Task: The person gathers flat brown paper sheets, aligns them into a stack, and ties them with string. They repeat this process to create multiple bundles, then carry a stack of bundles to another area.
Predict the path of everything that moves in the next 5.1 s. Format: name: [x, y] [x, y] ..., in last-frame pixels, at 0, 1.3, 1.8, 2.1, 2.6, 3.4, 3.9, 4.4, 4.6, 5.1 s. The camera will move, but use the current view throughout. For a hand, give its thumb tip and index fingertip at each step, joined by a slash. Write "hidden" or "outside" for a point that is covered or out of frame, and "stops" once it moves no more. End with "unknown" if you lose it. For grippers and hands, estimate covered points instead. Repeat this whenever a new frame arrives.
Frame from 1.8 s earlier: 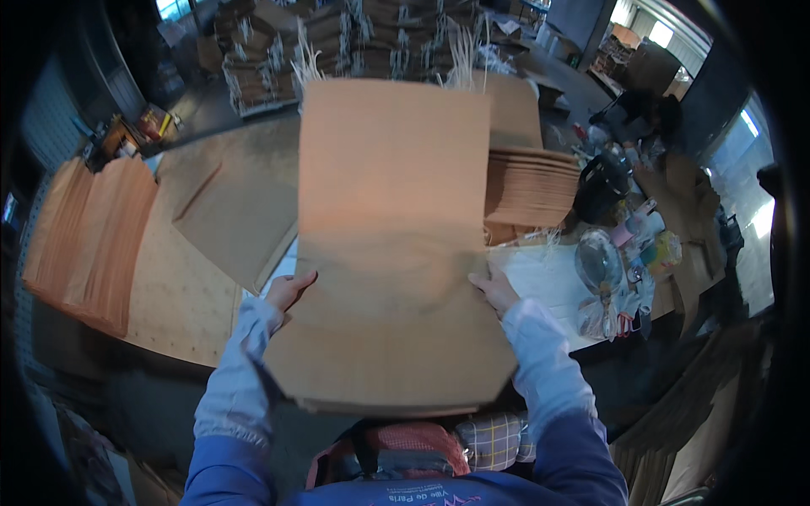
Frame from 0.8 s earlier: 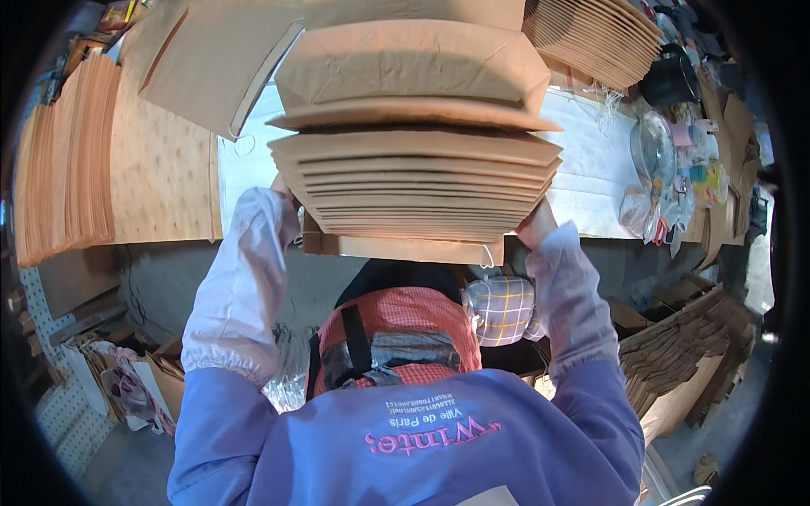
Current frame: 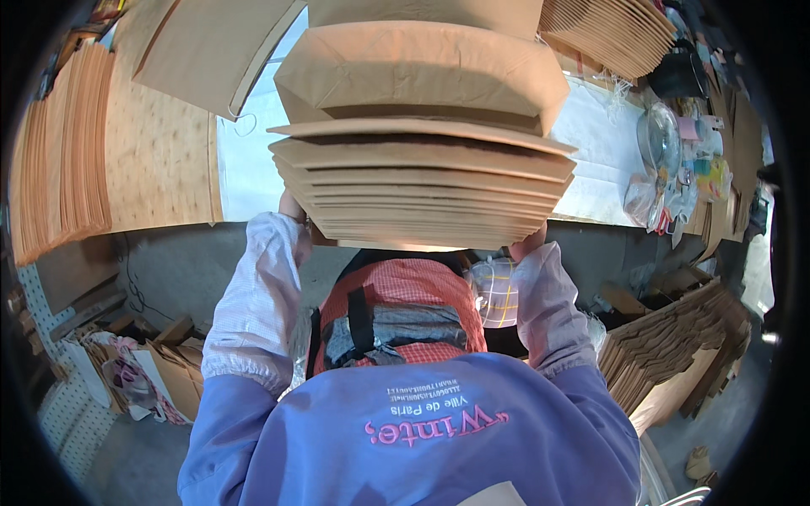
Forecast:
stack of brown paper bags: [424, 108] [423, 62] [422, 67] [430, 66] [421, 70] [417, 93] [416, 83] [423, 61] [433, 57] [405, 65]
left hand: [294, 166]/[317, 164] [369, 188]/[369, 148] [417, 181]/[405, 109] [424, 227]/[404, 154] [350, 154]/[315, 139] [345, 205]/[313, 171] [340, 191]/[298, 163] [296, 77]/[287, 78] [299, 80]/[284, 74] [269, 76]/[274, 79]
right hand: [536, 203]/[515, 187] [514, 69]/[505, 58] [567, 182]/[551, 160] [396, 196]/[388, 172] [507, 163]/[519, 154] [501, 211]/[523, 182] [485, 182]/[525, 166] [460, 95]/[501, 92] [468, 89]/[504, 87] [504, 83]/[510, 77]

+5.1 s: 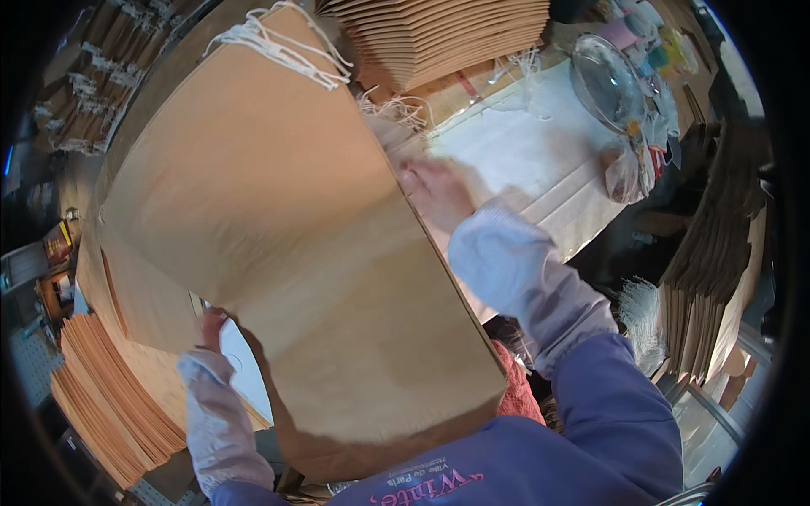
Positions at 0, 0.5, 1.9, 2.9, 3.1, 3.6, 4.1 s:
clear plastic tying string: hidden hidden [218, 307] [402, 197] [406, 202] [402, 201] [384, 220]
left hand: [219, 310]/[225, 306] [209, 302]/[202, 296] [201, 353]/[189, 347] [183, 370]/[185, 377] [149, 395]/[151, 406] [387, 208]/[394, 219] [383, 215]/[387, 210]
right hand: [400, 193]/[404, 170] [426, 171]/[420, 168] [438, 158]/[434, 149] [421, 205]/[421, 203] [417, 204]/[415, 203] [412, 201]/[411, 205] [399, 223]/[400, 227]

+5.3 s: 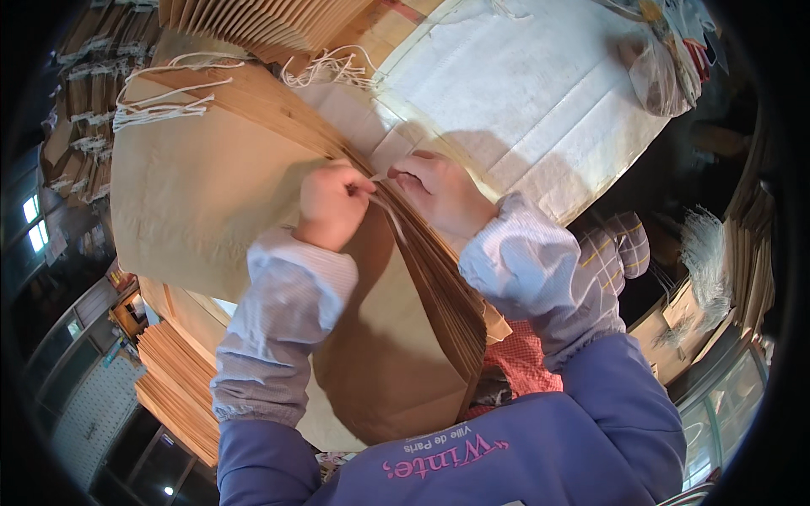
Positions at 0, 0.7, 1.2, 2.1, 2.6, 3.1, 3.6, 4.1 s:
clear plastic tying string: [378, 181] [366, 192] [376, 183] [341, 227] [378, 188] [378, 201] [361, 204] [366, 184]
left hand: [361, 196]/[368, 184] [330, 174]/[348, 199] [332, 194]/[344, 220] [295, 238]/[306, 281] [371, 206]/[367, 201] [369, 214]/[370, 221] [352, 243]/[344, 249] [372, 197]/[366, 193]
right hand: [399, 177]/[399, 176] [384, 145]/[379, 173] [406, 170]/[430, 170] [358, 223]/[380, 210] [372, 185]/[386, 211] [367, 234]/[386, 235] [359, 199]/[393, 191] [372, 195]/[384, 199]

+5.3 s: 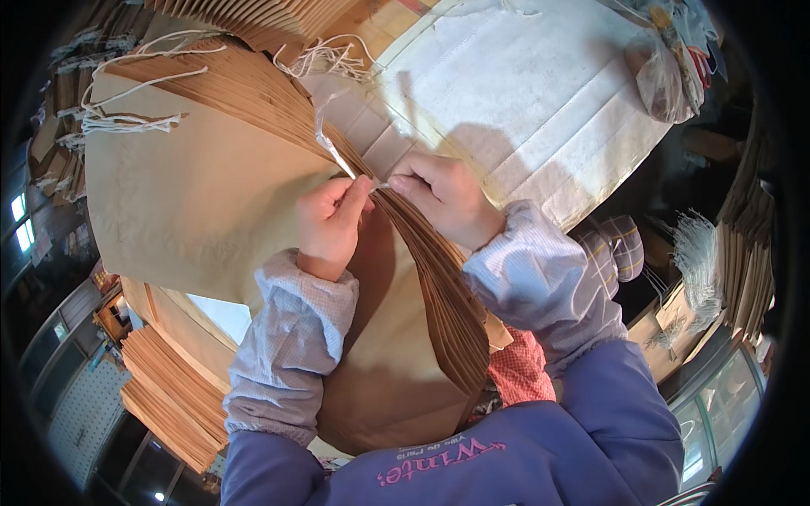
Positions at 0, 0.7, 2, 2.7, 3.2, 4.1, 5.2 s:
stack of brown paper bags: [289, 228] [289, 228] [289, 228] [289, 243] [287, 234] [252, 354] [263, 272]
clear plastic tying string: [367, 182] [376, 200] [367, 209] [367, 208] [377, 193] [334, 206] [334, 206]
left hand: [366, 180]/[370, 196] [349, 197]/[348, 189] [358, 201]/[357, 186] [290, 241]/[286, 204] [364, 157]/[350, 145] [326, 378]/[304, 343] [352, 357]/[310, 347]
right hand: [394, 185]/[405, 186] [429, 218]/[432, 218] [374, 184]/[378, 173] [363, 212]/[390, 186] [376, 189]/[386, 181] [371, 350]/[350, 289] [460, 309]/[446, 266]

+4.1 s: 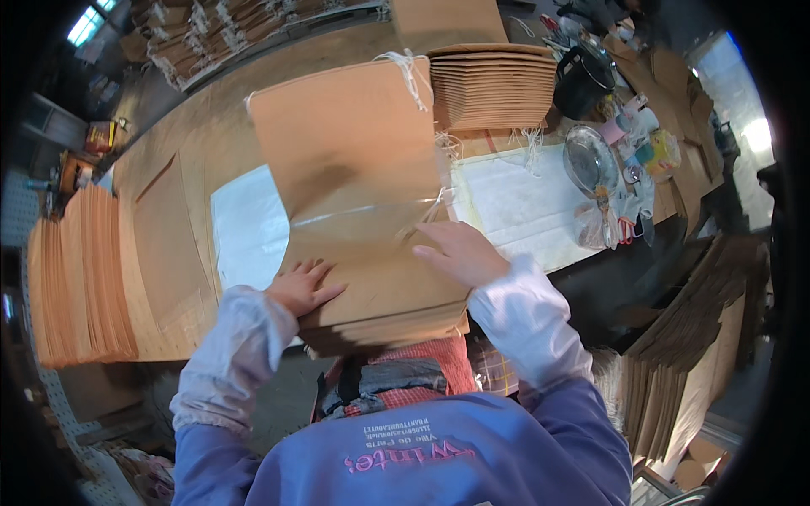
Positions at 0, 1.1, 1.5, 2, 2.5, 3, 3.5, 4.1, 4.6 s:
stack of brown paper bags: [361, 209] [358, 200] [357, 205] [369, 209] [349, 188] [302, 135] [305, 96] [300, 91] [300, 91]
clear plastic tying string: [392, 206] [392, 206] [392, 206] [370, 223] [341, 211] [316, 139] [299, 84] [292, 83] hidden
left hand: [338, 290]/[326, 266] [333, 313]/[308, 285] [338, 312]/[312, 284] [310, 233]/[303, 242] [288, 226]/[291, 234] [232, 164]/[219, 195] [229, 129]/[224, 139] [310, 353]/[296, 343] [354, 454]/[350, 453]
right hand: [421, 252]/[424, 222] [439, 299]/[449, 262] [443, 295]/[450, 260] [429, 206]/[442, 200] [407, 185]/[418, 166] [336, 114]/[356, 114] [331, 67]/[345, 73] [392, 243]/[392, 246] [219, 251]/[222, 255]

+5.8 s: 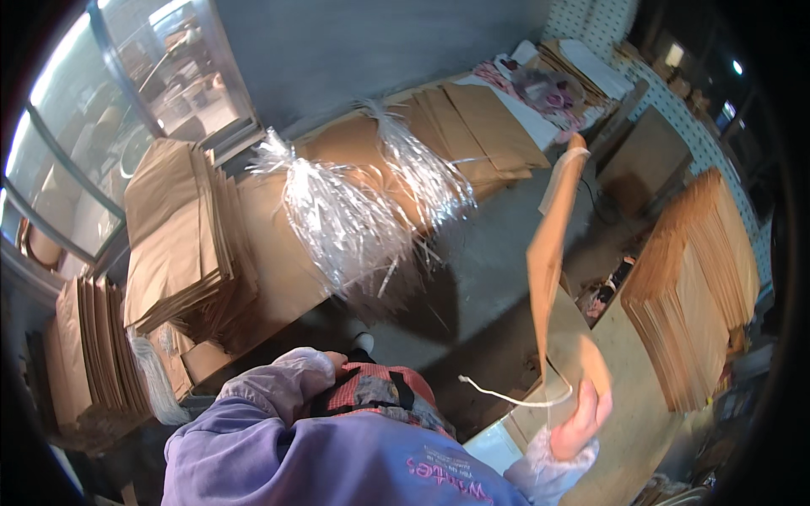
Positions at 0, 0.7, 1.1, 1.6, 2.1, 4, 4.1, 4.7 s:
single brown paper bag: [557, 272] [331, 232] [309, 206] [309, 206] [309, 206] hidden hidden hidden
left hand: [348, 374]/[345, 364] [310, 350]/[305, 355] [314, 330]/[310, 325] [404, 290]/[397, 287] [453, 228]/[445, 226] [628, 145]/[626, 144] [635, 145]/[633, 144] [688, 203]/[687, 205]
right hand: [586, 386]/[590, 360] [330, 278]/[329, 290] [435, 223]/[408, 231] [680, 186]/[657, 145] [598, 202]/[597, 202] [670, 235]/[673, 248] [674, 239]/[675, 252] [675, 247]/[676, 259]

